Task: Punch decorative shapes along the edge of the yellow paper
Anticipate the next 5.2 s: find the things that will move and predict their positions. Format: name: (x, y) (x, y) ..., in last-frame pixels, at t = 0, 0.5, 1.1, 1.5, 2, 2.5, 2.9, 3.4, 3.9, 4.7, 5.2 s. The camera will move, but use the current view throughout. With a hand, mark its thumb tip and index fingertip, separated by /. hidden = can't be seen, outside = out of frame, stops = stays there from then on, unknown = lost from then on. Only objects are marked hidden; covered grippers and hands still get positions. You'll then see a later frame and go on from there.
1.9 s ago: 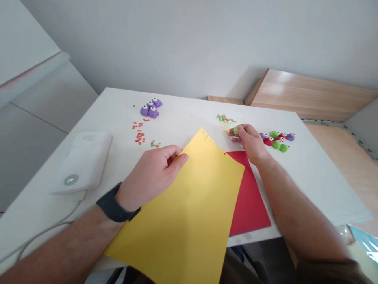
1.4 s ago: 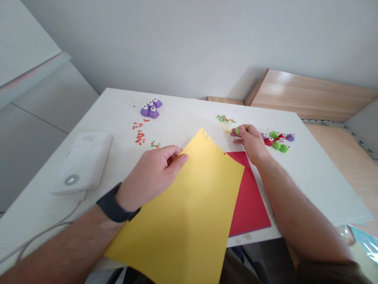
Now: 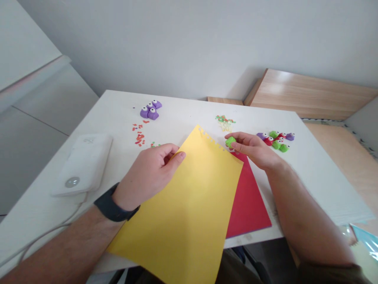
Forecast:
right hand: (232, 144)/(226, 139) (232, 148)/(225, 143) (231, 151)/(224, 144) (230, 152)/(224, 145) (229, 152)/(223, 144) (227, 150)/(221, 141) (228, 147)/(223, 140) stops

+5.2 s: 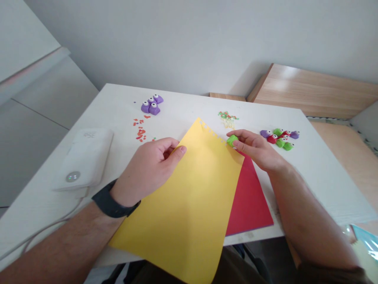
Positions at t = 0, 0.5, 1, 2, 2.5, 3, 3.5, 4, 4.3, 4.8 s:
green craft punch: (232, 141) (232, 140) (232, 143) (231, 146) (230, 147) (230, 148) (229, 148) (228, 148) stops
right hand: (233, 143)/(227, 136) (233, 142)/(228, 135) (233, 146)/(227, 140) (228, 152)/(224, 145) (228, 152)/(224, 145) (227, 152)/(224, 148) (227, 152)/(224, 148) (226, 153)/(223, 149) (225, 154)/(221, 149) (223, 153)/(220, 148)

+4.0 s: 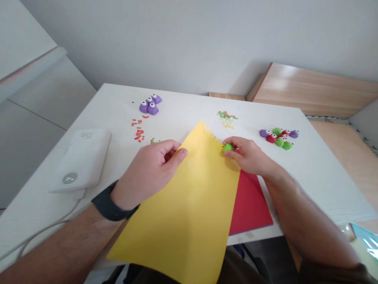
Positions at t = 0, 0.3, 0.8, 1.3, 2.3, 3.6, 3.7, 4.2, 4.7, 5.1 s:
yellow paper sheet: (182, 204) (183, 206) (184, 207) (183, 205) (183, 203) (183, 205) (183, 206) (184, 207) (183, 212) (184, 215)
green craft punch: (227, 148) (226, 149) (225, 149) (226, 149) (233, 135) (257, 126) (260, 129) (255, 136) (260, 138) (260, 138)
left hand: (187, 152)/(183, 161) (188, 153)/(183, 162) (188, 152)/(182, 162) (187, 151)/(181, 161) (187, 151)/(182, 160) (186, 151)/(180, 162) (186, 152)/(180, 162) (184, 152)/(179, 162) (182, 152)/(174, 163) (184, 153)/(179, 163)
right hand: (226, 153)/(222, 149) (224, 154)/(221, 149) (222, 153)/(219, 148) (224, 154)/(220, 147) (237, 130)/(231, 134) (253, 127)/(260, 121) (255, 130)/(261, 124) (255, 136)/(253, 132) (256, 128)/(259, 124) (261, 129)/(265, 126)

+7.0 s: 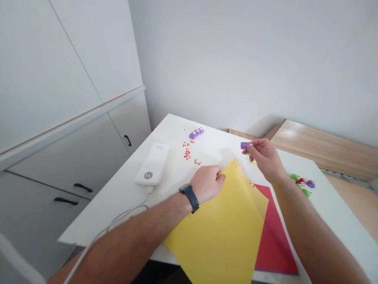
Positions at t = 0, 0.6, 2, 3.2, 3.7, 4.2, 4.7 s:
yellow paper sheet: (221, 225) (227, 219) (227, 214) stops
purple craft punch: (245, 146) (260, 172) (263, 174) (266, 175) stops
right hand: (247, 144)/(251, 145) (265, 174)/(261, 168) (266, 176)/(260, 170) (268, 178)/(262, 171) stops

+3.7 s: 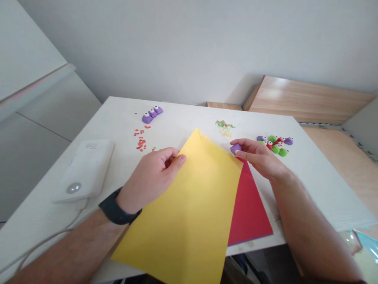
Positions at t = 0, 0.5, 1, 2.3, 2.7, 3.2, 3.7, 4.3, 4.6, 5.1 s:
right hand: (237, 152)/(232, 145) (236, 154)/(229, 146) (237, 153)/(230, 145) (235, 154)/(229, 145) (237, 153)/(230, 145) (236, 156)/(229, 147) stops

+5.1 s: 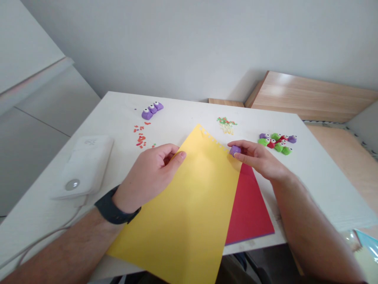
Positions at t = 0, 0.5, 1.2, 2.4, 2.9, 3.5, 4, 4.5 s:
right hand: (235, 155)/(229, 146) (236, 153)/(230, 144) (237, 151)/(231, 143) (237, 150)/(231, 144) (234, 155)/(228, 148) (233, 158)/(228, 151) (231, 159)/(228, 155) (233, 158)/(230, 154)

